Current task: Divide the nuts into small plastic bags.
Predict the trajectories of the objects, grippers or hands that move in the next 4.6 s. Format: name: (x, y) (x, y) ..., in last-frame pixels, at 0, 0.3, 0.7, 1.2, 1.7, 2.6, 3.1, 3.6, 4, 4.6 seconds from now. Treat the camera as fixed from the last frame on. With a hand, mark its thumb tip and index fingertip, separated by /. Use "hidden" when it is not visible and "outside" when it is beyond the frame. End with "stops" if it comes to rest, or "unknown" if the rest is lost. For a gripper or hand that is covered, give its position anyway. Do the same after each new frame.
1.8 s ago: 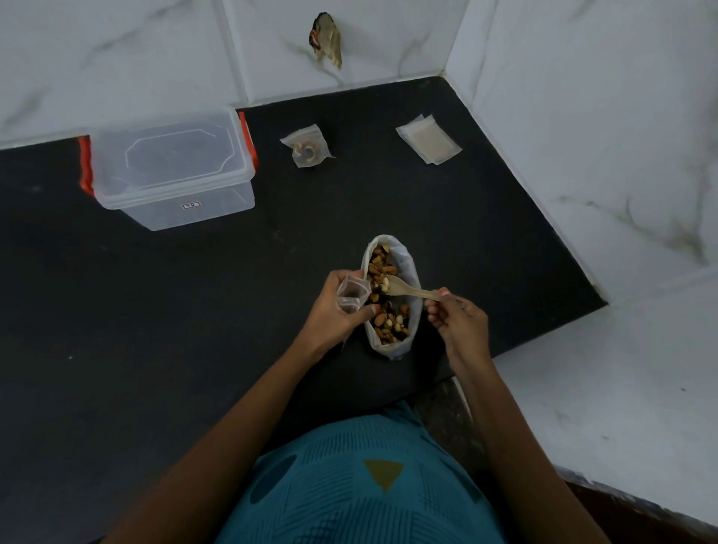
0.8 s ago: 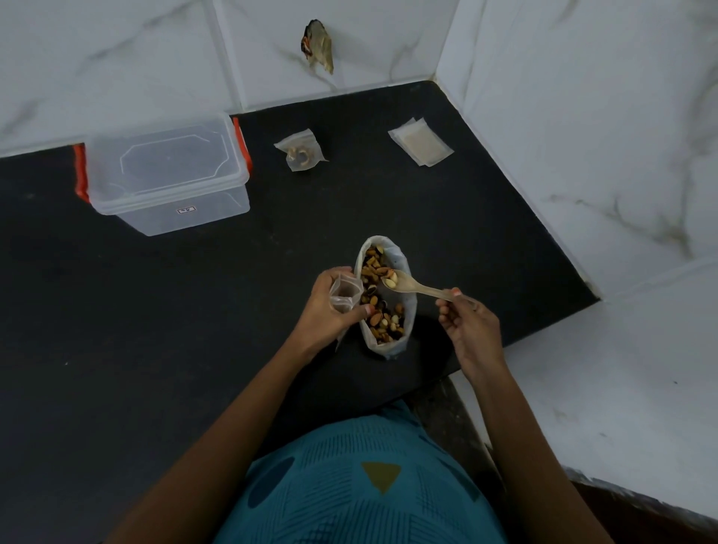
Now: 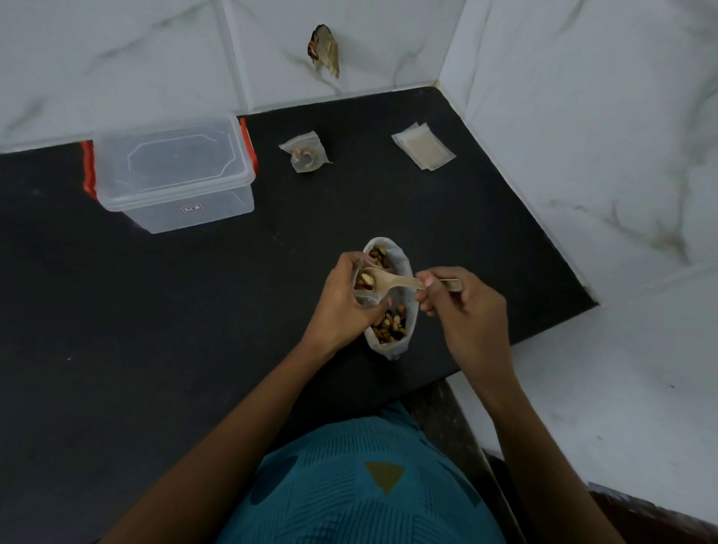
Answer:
wooden spoon: (408, 283) (394, 291) (409, 281) (404, 283) (419, 287) (398, 320) stops
small clear zip bag: (366, 283) (376, 286) (371, 284) (369, 285) (355, 284) (375, 290) (374, 276) (373, 283) (383, 264) (380, 261)
left hand: (391, 297)/(374, 262) (401, 298)/(386, 263) (387, 298)/(377, 263) (391, 301)/(378, 260) (378, 300)/(365, 258) (401, 322)/(388, 258) (354, 239)/(366, 235) (346, 235)/(356, 225) (382, 250)/(380, 234) (375, 245)/(379, 236)
right hand: (425, 278)/(416, 277) (397, 293)/(387, 286) (424, 283)/(412, 275) (414, 287)/(404, 277) (436, 303)/(430, 290) (390, 288)/(387, 281) (389, 259)/(396, 248) (387, 252)/(395, 230) (396, 247)/(401, 223) (398, 242)/(392, 237)

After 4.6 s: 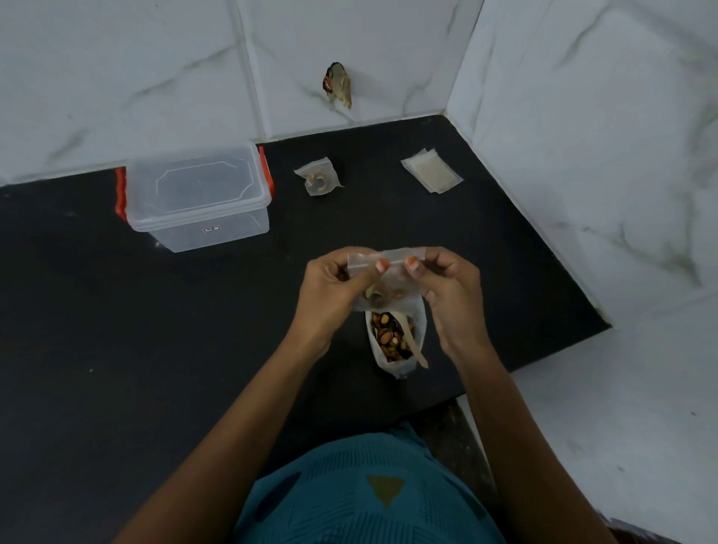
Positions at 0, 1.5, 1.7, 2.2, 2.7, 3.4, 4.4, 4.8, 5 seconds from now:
small clear zip bag: (387, 279) (387, 265) (386, 244) (382, 196) (375, 168) stops
small clear zip bag: hidden hidden hidden hidden (432, 147) (432, 147) (445, 142) (442, 171) (436, 221)
left hand: (382, 264)/(387, 256) (364, 247)/(380, 238) (366, 228)/(372, 216) (362, 192)/(363, 183) (367, 168)/(362, 152) (396, 158)/(396, 153) (423, 152)/(425, 152) (409, 176)/(409, 171) (403, 219)/(408, 214)
right hand: (405, 262)/(399, 257) (409, 241)/(394, 242) (401, 237)/(390, 227) (394, 188)/(396, 180) (386, 161)/(384, 149) (438, 161)/(435, 155) (448, 162)/(449, 155) (448, 175)/(447, 168) (434, 203)/(435, 189)

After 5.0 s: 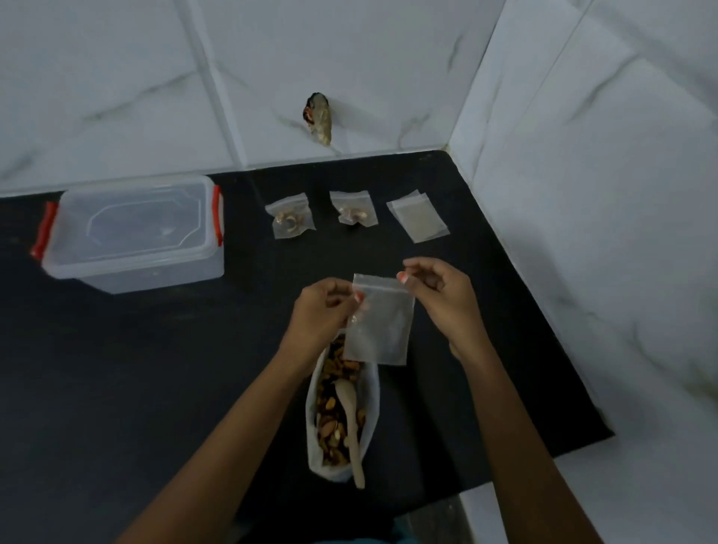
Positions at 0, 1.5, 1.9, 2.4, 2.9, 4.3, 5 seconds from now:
wooden spoon: (352, 430) (352, 430) (352, 430) (352, 430) (352, 430) (352, 430) (387, 398)
small clear zip bag: (379, 320) (213, 467) (210, 462) (227, 459) (235, 442) (232, 451) (264, 439)
left hand: (360, 291)/(365, 286) (260, 410)/(259, 406) (246, 410)/(240, 404) (267, 407)/(281, 381) (311, 428)/(285, 362) (305, 431)/(284, 393) (314, 429)/(304, 382)
right hand: (399, 275)/(402, 258) (262, 410)/(260, 404) (292, 406)/(287, 404) (296, 397)/(294, 370) (260, 410)/(285, 360) (337, 492)/(351, 438) (388, 416)/(385, 402)

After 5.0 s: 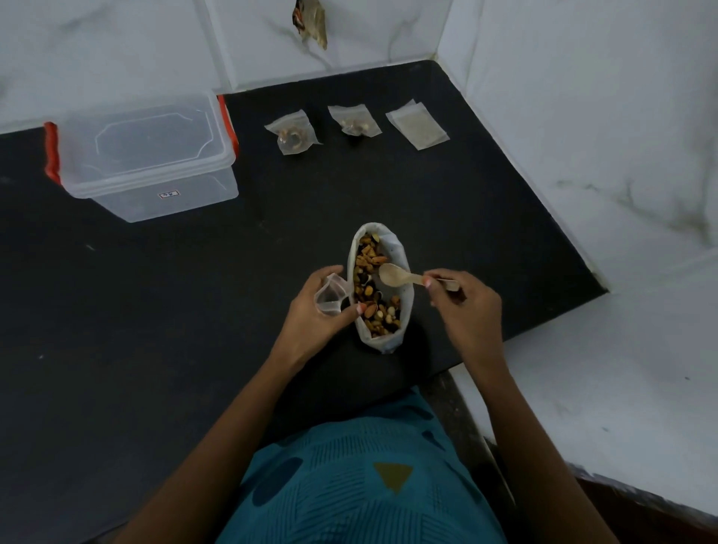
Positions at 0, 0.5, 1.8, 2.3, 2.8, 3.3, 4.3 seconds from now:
wooden spoon: (418, 279) (405, 280) (420, 295) (393, 306) (418, 277) (414, 282) (412, 286)
small clear zip bag: (333, 295) (337, 302) (337, 305) (335, 304) (337, 304) (340, 308) (343, 310)
left hand: (362, 305)/(346, 268) (360, 310)/(354, 282) (360, 308)/(351, 279) (359, 308)/(350, 280) (361, 311)/(351, 280) (364, 317)/(353, 280) (366, 319)/(359, 278)
right hand: (428, 280)/(425, 269) (410, 286)/(405, 279) (433, 295)/(424, 292) (399, 312)/(394, 307) (428, 281)/(423, 275) (422, 285)/(416, 281) (434, 280)/(425, 284)

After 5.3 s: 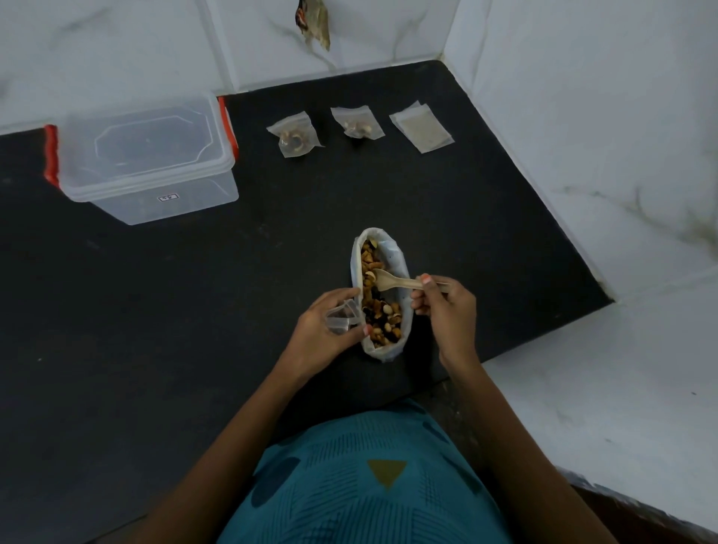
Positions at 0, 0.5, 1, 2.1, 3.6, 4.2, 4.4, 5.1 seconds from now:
wooden spoon: (408, 284) (405, 283) (408, 284) (375, 292) (359, 279) (361, 283) (379, 270) (433, 289)
small clear zip bag: (343, 316) (340, 317) (333, 312) (354, 298) (336, 264) (336, 262) (337, 264) (327, 289)
left hand: (365, 326)/(360, 287) (366, 326)/(360, 287) (359, 325)/(342, 284) (387, 322)/(354, 270) (377, 280)/(341, 238) (369, 275)/(338, 239) (376, 276)/(339, 237) (359, 305)/(334, 269)
right hand: (426, 277)/(417, 280) (422, 277)/(413, 280) (435, 281)/(425, 282) (377, 285)/(371, 280) (376, 297)/(367, 285) (388, 313)/(375, 294) (409, 296)/(393, 277) (448, 285)/(440, 281)

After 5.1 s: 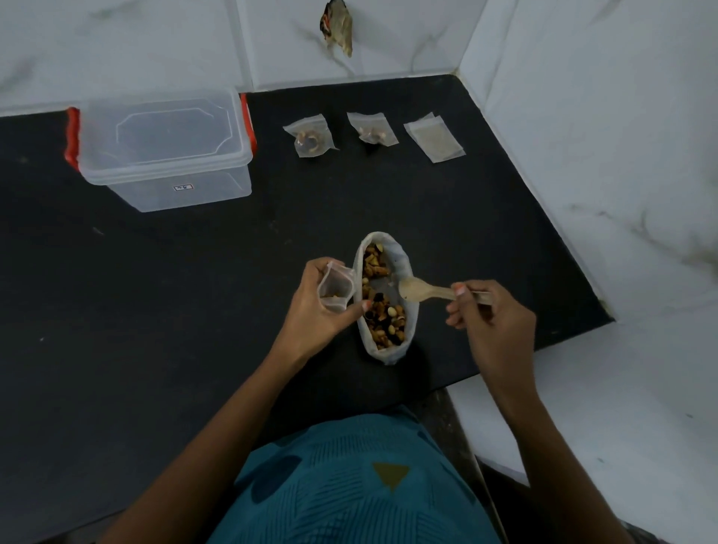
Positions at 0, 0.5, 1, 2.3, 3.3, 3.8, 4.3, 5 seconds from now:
wooden spoon: (442, 293) (415, 302) (426, 299) (393, 284) (446, 258) (410, 274) (412, 277) (407, 289)
small clear zip bag: (337, 287) (345, 308) (345, 307) (370, 281) (343, 277) (346, 293) stops
left hand: (367, 305)/(345, 267) (373, 323)/(355, 289) (374, 324)/(355, 287) (403, 299)/(375, 259) (376, 292)/(349, 255) (372, 306)/(352, 275) stops
right hand: (457, 289)/(450, 286) (431, 298)/(423, 298) (448, 292)/(436, 297) (395, 287)/(384, 276) (467, 259)/(462, 250) (420, 280)/(413, 272) (433, 274)/(422, 274) (418, 285)/(411, 286)

